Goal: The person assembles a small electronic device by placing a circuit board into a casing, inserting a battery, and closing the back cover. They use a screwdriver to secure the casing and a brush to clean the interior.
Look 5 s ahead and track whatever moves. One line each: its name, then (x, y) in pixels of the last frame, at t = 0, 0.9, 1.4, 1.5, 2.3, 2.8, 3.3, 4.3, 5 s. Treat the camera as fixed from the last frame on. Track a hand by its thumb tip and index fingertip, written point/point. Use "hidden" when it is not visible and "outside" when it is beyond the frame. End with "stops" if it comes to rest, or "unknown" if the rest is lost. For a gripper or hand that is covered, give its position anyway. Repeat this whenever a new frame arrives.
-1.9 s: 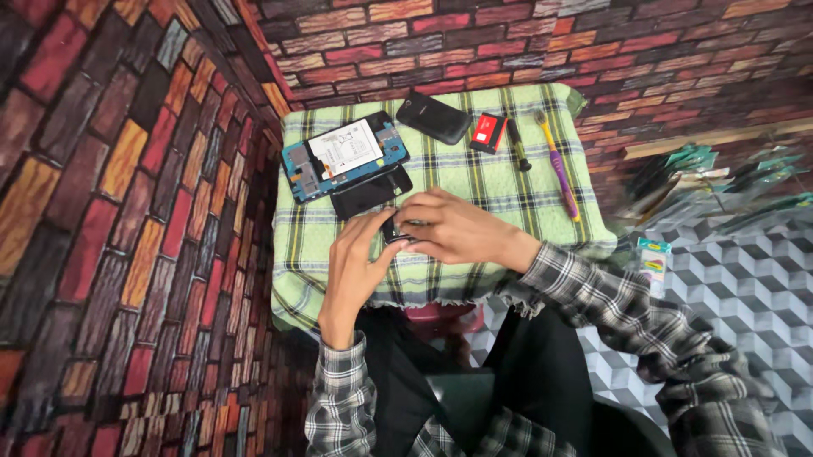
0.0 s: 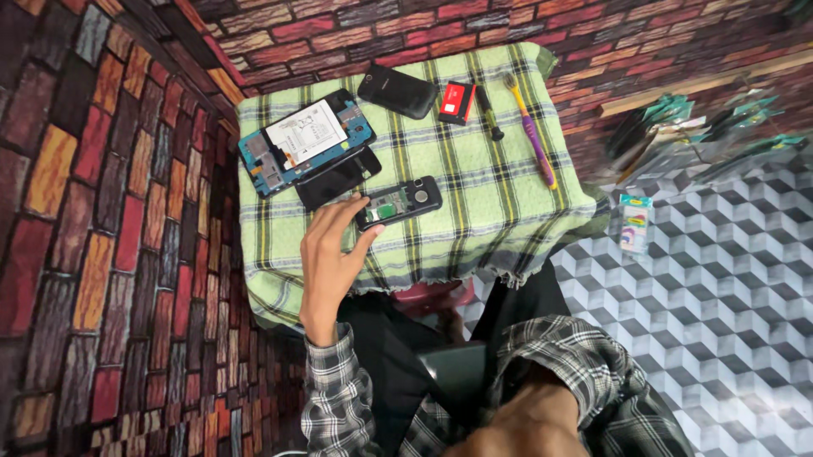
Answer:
small black keypad phone: (399, 202) (410, 199) (417, 204) (418, 206) (424, 218) (425, 221) (421, 224) stops
black and green screwdriver: (489, 113) (492, 99) (499, 118) (477, 138) (431, 175) (437, 177) (426, 186) (428, 189) (429, 175)
left hand: (378, 228)/(363, 199) (393, 227)/(378, 205) (399, 230)/(385, 212) (398, 233)/(384, 210) (409, 245)/(387, 209) (411, 247)/(391, 217) (409, 249)/(393, 231) (412, 250)/(400, 231) (409, 252)/(402, 230)
right hand: outside (486, 109)/(486, 77) (499, 117)/(500, 108) (480, 142)/(484, 132) (430, 177)/(433, 173) (435, 178)/(440, 177) (426, 191)/(426, 186) (413, 218)/(414, 210) (409, 207)/(409, 200)

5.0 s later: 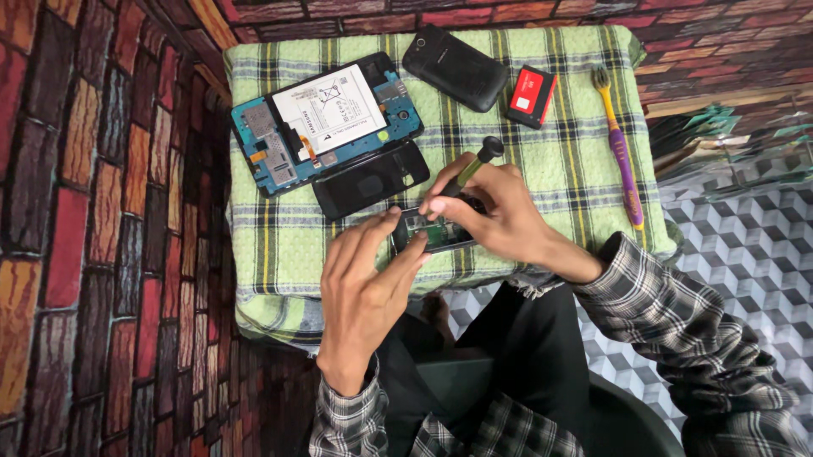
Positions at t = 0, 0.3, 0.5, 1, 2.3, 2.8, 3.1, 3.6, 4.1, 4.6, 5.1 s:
small black keypad phone: (440, 230) (441, 229) (441, 229) (439, 226) (432, 224) (432, 225) (431, 226) (427, 211) (426, 198) stops
black and green screwdriver: (465, 174) (455, 191) (454, 194) (467, 186) (479, 191) (464, 206) (463, 209) (560, 193) (694, 142) (626, 141) (618, 151)
left hand: (425, 257)/(421, 232) (424, 258)/(423, 232) (425, 257)/(424, 233) (419, 255)/(420, 230) (412, 252)/(404, 226) (416, 250)/(409, 225) (414, 250)/(406, 224) (403, 234)/(393, 209) (399, 225)/(395, 203) stops
right hand: (432, 207)/(432, 198) (429, 218)/(428, 207) (429, 223)/(428, 212) (430, 209)/(433, 204) (422, 211)/(426, 203) (424, 220)/(429, 212) (418, 227)/(425, 212) (433, 160)/(427, 149) (548, 109)/(559, 127) (526, 118)/(542, 118) (514, 98)/(535, 89)

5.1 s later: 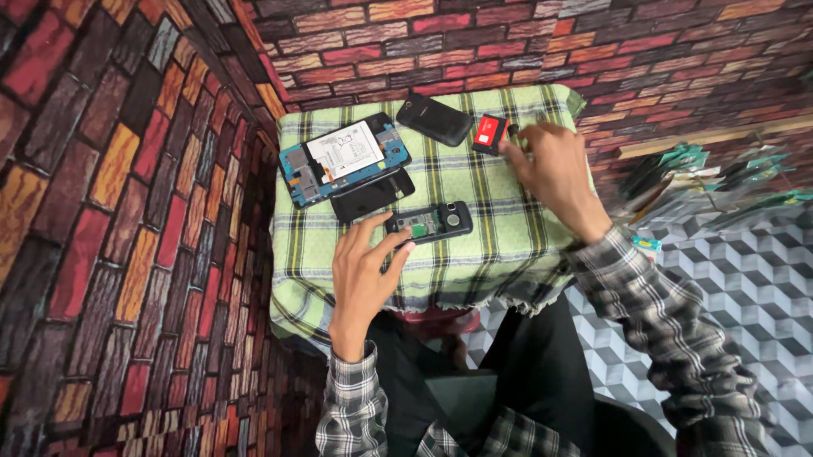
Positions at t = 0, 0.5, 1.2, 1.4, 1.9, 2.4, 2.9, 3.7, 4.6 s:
red phone battery: (489, 135) (488, 132) (469, 172) (455, 178) (440, 204) (448, 216) (458, 214) (441, 201) (436, 231)
right hand: (499, 146)/(517, 138) (479, 146)/(486, 114) (470, 198)/(453, 146) (463, 199)/(454, 155) (459, 203)/(457, 189) (452, 197)/(444, 188) (461, 196)/(446, 196) (456, 222)/(453, 213) (438, 233)/(428, 219)

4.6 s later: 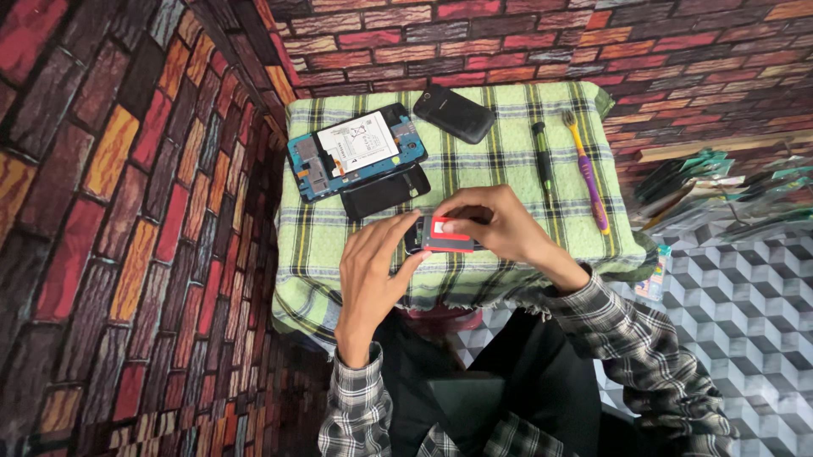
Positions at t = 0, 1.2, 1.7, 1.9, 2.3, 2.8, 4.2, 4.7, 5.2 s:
red phone battery: (450, 234) (470, 241) (447, 231) (449, 229) (451, 229) (442, 233) (445, 229) (440, 224) (436, 229)
right hand: (447, 231)/(438, 216) (468, 233)/(458, 224) (445, 228)/(435, 216) (448, 251)/(434, 224) (462, 252)/(440, 238) (453, 259)/(427, 229) (461, 251)/(447, 223) (444, 250)/(429, 202) (441, 256)/(427, 221)

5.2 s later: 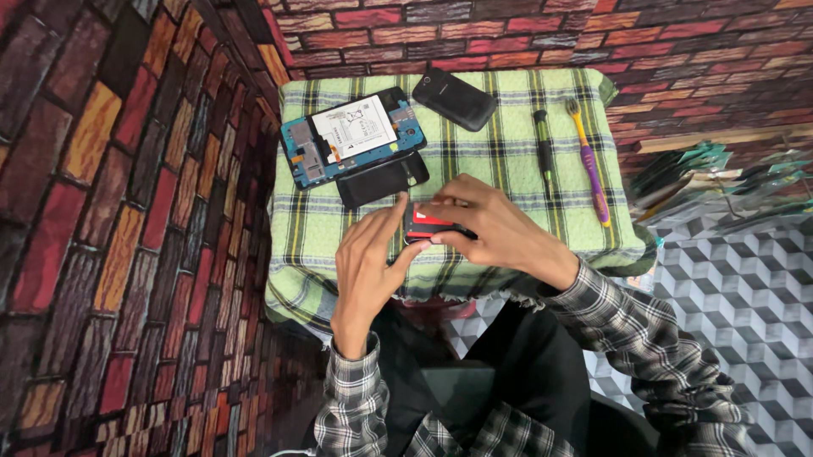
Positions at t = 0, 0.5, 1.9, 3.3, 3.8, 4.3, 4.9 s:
small black keypad phone: (440, 222) (438, 224) (418, 214) (421, 222) (424, 207) (424, 198) (449, 205)
red phone battery: (433, 218) (432, 216) (415, 210) (419, 217) hidden hidden (435, 198)
left hand: (428, 245)/(403, 192) (428, 245)/(400, 190) (418, 239)/(405, 203) (421, 248)/(412, 215) (414, 211)/(412, 196) (402, 214)/(397, 191) (415, 226)/(417, 201)
right hand: (437, 245)/(424, 210) (444, 244)/(394, 211) (448, 229)/(427, 204) (452, 235)/(432, 206) (437, 209)/(437, 199) (455, 190)/(446, 176) (464, 214)/(454, 188)

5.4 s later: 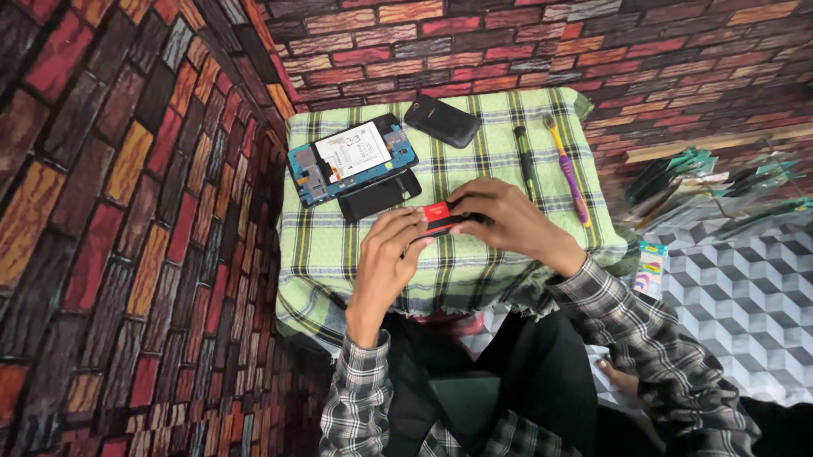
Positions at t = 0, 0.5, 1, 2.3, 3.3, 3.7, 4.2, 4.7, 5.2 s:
small black keypad phone: (445, 220) (440, 223) (441, 219) (439, 232) (432, 207) (431, 214) (442, 214) (438, 220) (432, 221)
black phone back cover: (379, 196) (373, 198) (401, 186) (446, 223) (440, 199) (435, 205) (442, 208) (437, 214) (435, 214)
left hand: (428, 240)/(425, 223) (426, 238)/(419, 222) (396, 220)/(343, 182) (418, 252)/(407, 215) (401, 217)/(403, 201) (410, 225)/(400, 201) (440, 261)/(441, 237) outside/(498, 438) (459, 359)/(445, 316)
right hand: (454, 232)/(451, 212) (404, 208)/(389, 190) (433, 172)/(429, 166) (457, 236)/(451, 199) (453, 206)/(453, 189) (452, 217)/(458, 195) (469, 216)/(456, 190) stops

